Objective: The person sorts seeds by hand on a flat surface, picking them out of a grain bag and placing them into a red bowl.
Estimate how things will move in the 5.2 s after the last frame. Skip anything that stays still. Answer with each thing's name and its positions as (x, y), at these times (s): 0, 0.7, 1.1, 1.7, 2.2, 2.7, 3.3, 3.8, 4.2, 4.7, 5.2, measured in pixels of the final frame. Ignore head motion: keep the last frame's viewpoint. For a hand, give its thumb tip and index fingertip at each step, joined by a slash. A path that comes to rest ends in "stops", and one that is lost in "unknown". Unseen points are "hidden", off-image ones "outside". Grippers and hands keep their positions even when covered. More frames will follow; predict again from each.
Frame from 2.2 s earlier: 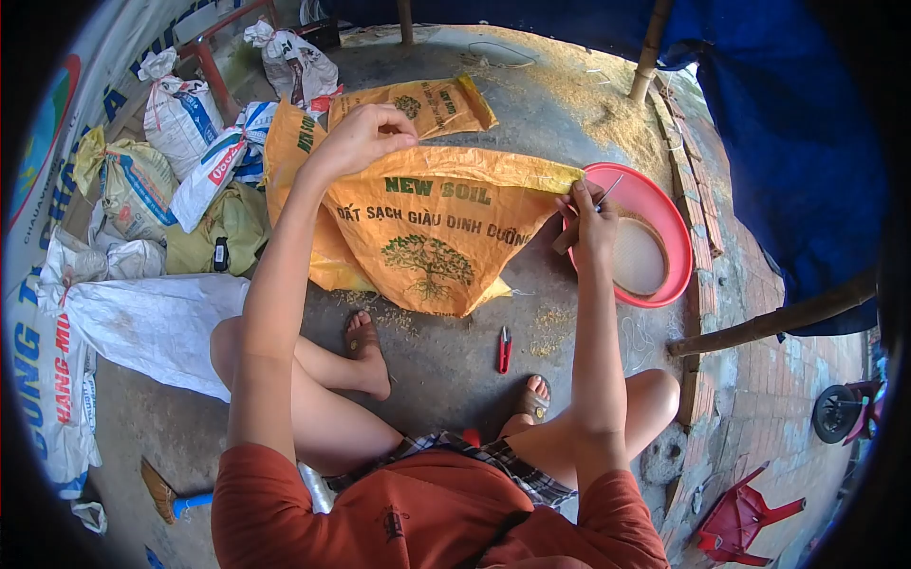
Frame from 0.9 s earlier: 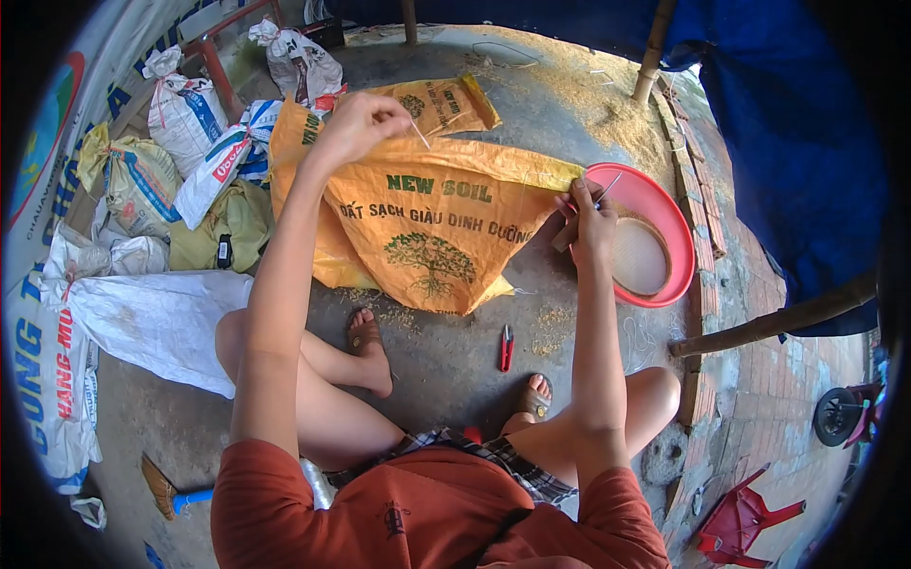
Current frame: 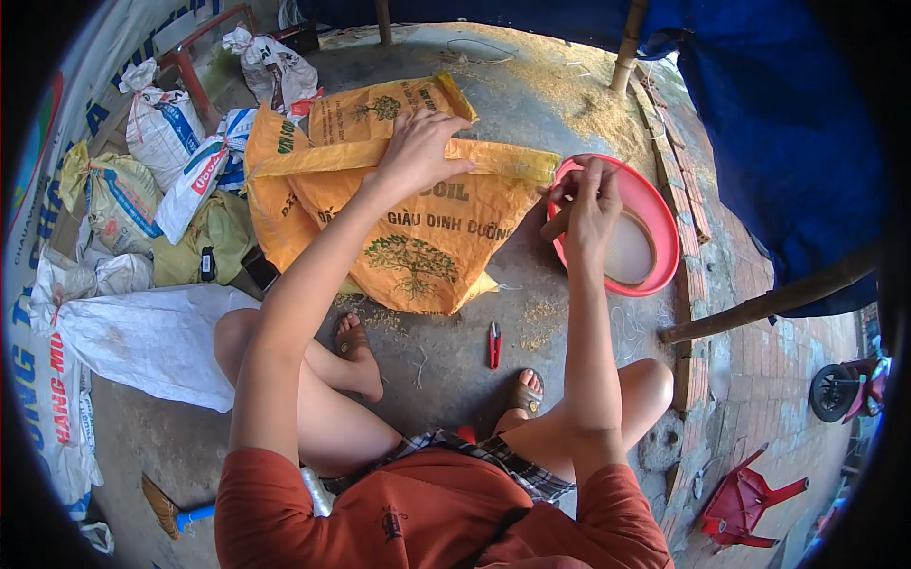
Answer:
orange New Soil sack: (414, 216) (416, 213) (416, 215) (417, 215) (420, 226) (422, 231) (420, 228) (423, 223) (422, 231) (423, 237) (416, 242)
wooden-handled sewing awl: (568, 211) (484, 207) (483, 207) (489, 208) (490, 215) (487, 221) (482, 236) (483, 229) (479, 232) (484, 240) (484, 253)
left hand: (470, 165)/(465, 127) (458, 162)/(464, 144) (455, 163)/(466, 146) (474, 158)/(472, 147) (473, 162)/(478, 156) (474, 173)/(481, 166) (501, 133)/(501, 156) (485, 145)/(479, 172) (511, 167)/(499, 199) (473, 193)/(467, 211) (458, 215)/(459, 216)
right hand: (589, 161)/(575, 160) (468, 200)/(465, 185) (468, 202)/(461, 190) (485, 187)/(467, 189) (483, 197)/(474, 206) (481, 200)/(474, 208) (461, 226)/(459, 225) (464, 226)/(461, 222) (466, 245)/(462, 240) (478, 259)/(472, 253) (472, 268)/(463, 249)

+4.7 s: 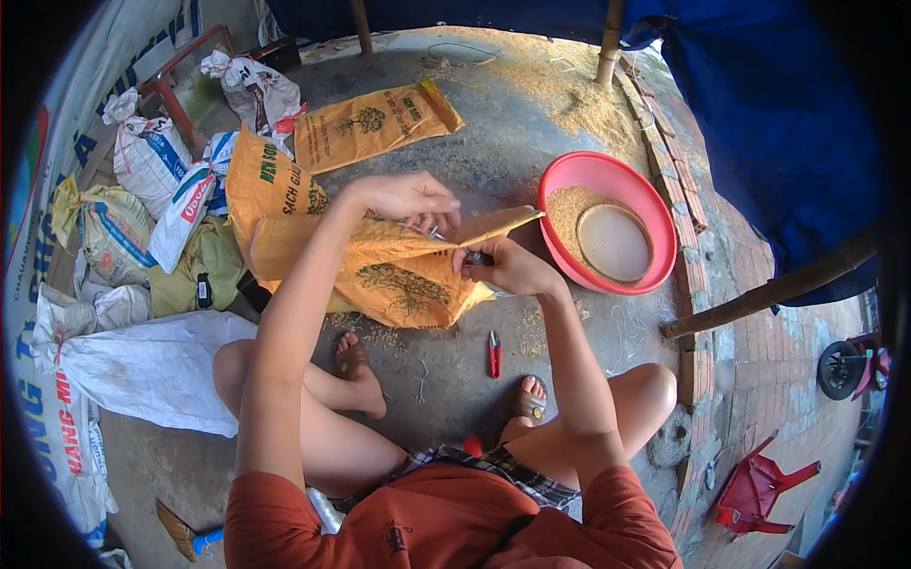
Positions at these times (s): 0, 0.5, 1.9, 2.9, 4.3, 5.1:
wooden-handled sewing awl: (471, 257) (473, 269) (478, 254) (475, 263) (479, 247) (456, 241)
white stitching thread: (444, 232) (441, 241) (483, 201) (479, 221) (461, 191) (440, 170)
left hand: (456, 210)/(452, 228) (443, 233)/(444, 234) (475, 191)/(480, 192) (454, 242)/(457, 232) (425, 163)/(430, 168) (422, 130)/(429, 129)
right hand: (467, 277)/(460, 271) (461, 286)/(451, 268) (464, 268)/(461, 265) (467, 281)/(461, 272) (463, 258)/(457, 251) (441, 217)/(435, 209)

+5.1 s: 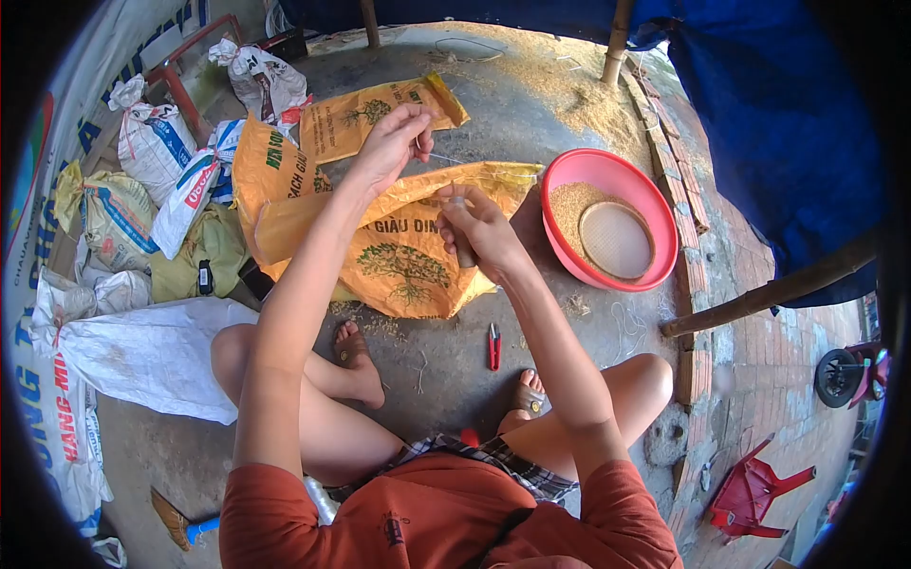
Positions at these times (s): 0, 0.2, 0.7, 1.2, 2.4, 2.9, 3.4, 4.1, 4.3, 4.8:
orange New Soil sack: (408, 235) (408, 235) (412, 233) (407, 234) (405, 233) (408, 233) (411, 234) (405, 232) (399, 236) (391, 240)
wooden-handled sewing awl: (460, 228) (460, 226) (458, 223) (460, 227) (458, 227) (462, 227) (470, 223) (470, 220) (465, 219) (475, 214)
left hand: (429, 118)/(436, 118) (446, 151)/(450, 143) (440, 164)/(445, 152) (439, 156)/(435, 156) (435, 159)/(429, 158) (446, 159)/(441, 156) (443, 164)/(438, 160) (443, 176)/(434, 159) (447, 166)/(434, 156) (449, 164)/(444, 151)
right hand: (445, 203)/(440, 196) (441, 208)/(440, 197) (443, 214)/(441, 201) (448, 216)/(441, 204) (451, 217)/(441, 201) (448, 216)/(441, 202) (455, 221)/(447, 207) (455, 192)/(461, 179) (454, 189)/(456, 176) (459, 211)/(460, 194)

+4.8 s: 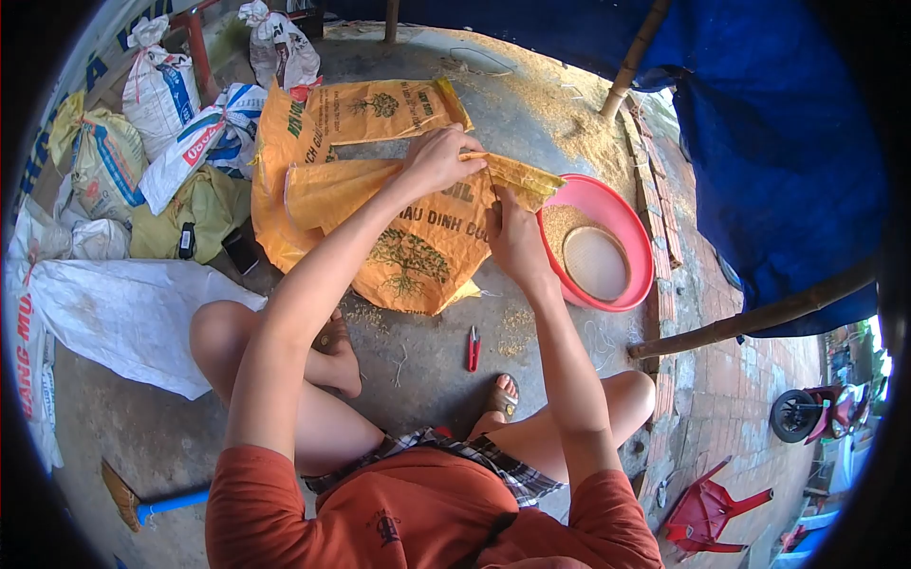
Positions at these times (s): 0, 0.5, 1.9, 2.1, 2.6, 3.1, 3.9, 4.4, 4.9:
wooden-handled sewing awl: (501, 213) (496, 215) (515, 192) (514, 193) (502, 194) (499, 215) (521, 207) stops
white stitching thread: hidden hidden (467, 156) (465, 153) (470, 155) (478, 153) (495, 188) stops
left hand: (482, 164)/(477, 152) (479, 160)/(475, 149) (469, 165)/(464, 154) (467, 158)/(459, 149) (466, 161)/(461, 153) (471, 156)/(464, 150) (486, 192)/(483, 184) (488, 199)/(484, 197) (482, 192)/(483, 187)
right hand: (489, 208)/(489, 193) (510, 195)/(488, 182) (493, 177)/(493, 183) (494, 177)/(498, 184) (479, 174)/(485, 184) (496, 180)/(495, 185) (507, 190)/(503, 192) (504, 199)/(507, 203) (495, 192)/(493, 195)

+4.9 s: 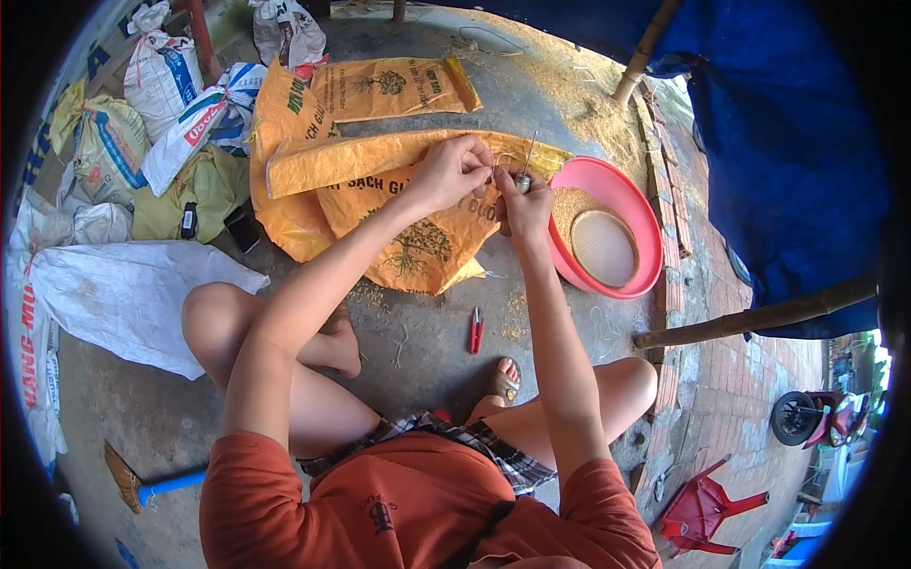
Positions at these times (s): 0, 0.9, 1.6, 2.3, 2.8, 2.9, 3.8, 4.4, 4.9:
wooden-handled sewing awl: (522, 185) (525, 185) (517, 191) (519, 190) (482, 212) (479, 211) (477, 223) stops
white stitching thread: (498, 165) (495, 167) (499, 161) (413, 136) (460, 153) (464, 154) (489, 164) (461, 110) (444, 85)
left hand: (485, 169)/(486, 164) (487, 177)/(491, 178) (483, 170)/(479, 178) (393, 125)/(400, 142) (493, 114)/(500, 113) (495, 128)/(500, 128) (485, 161)/(486, 167) (444, 74)/(443, 87) (437, 53)/(441, 61)
right hand: (498, 169)/(497, 173) (501, 167)/(498, 171) (493, 174)/(491, 179) (487, 175)/(487, 168) (459, 212)/(459, 208) (457, 213)/(458, 210) (456, 229)/(464, 222) stops

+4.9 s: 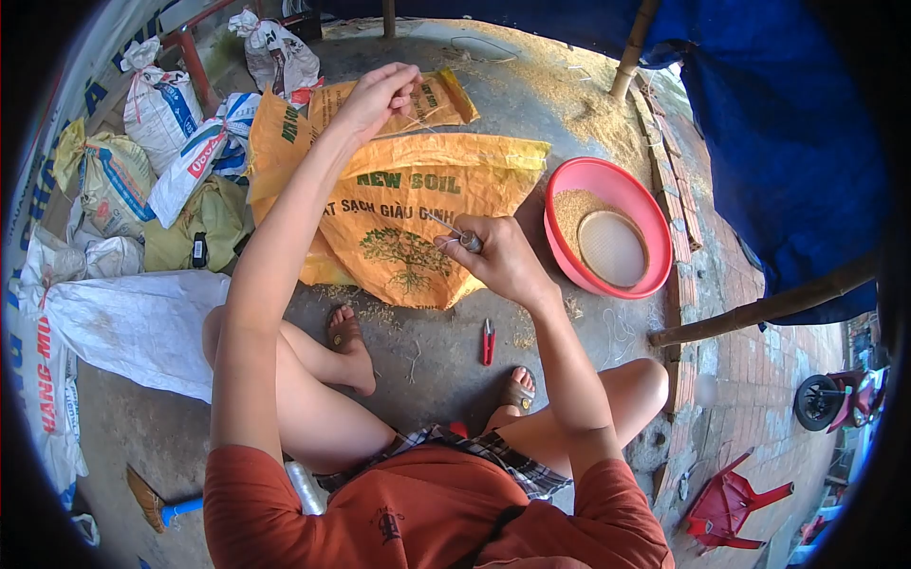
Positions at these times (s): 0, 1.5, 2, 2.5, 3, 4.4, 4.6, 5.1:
wooden-handled sewing awl: (468, 240) (561, 200) (561, 201) (564, 200) (565, 195) (579, 202) stops
white stitching thread: (426, 104) hidden hidden hidden hidden hidden (445, 109) (346, 100)
left hand: (415, 73)/(421, 80) (460, 170)/(452, 158) (460, 171)/(452, 160) (445, 167)/(437, 160) (446, 157)/(437, 149) (446, 144)/(446, 138) (432, 97)/(442, 97) (331, 64)/(334, 65)
right hand: (451, 243)/(456, 234) (548, 176)/(546, 186) (549, 177)/(545, 188) (551, 176)/(549, 180) (555, 173)/(551, 174) (574, 167)/(567, 172) (570, 170)/(564, 172) (567, 172)/(562, 173)

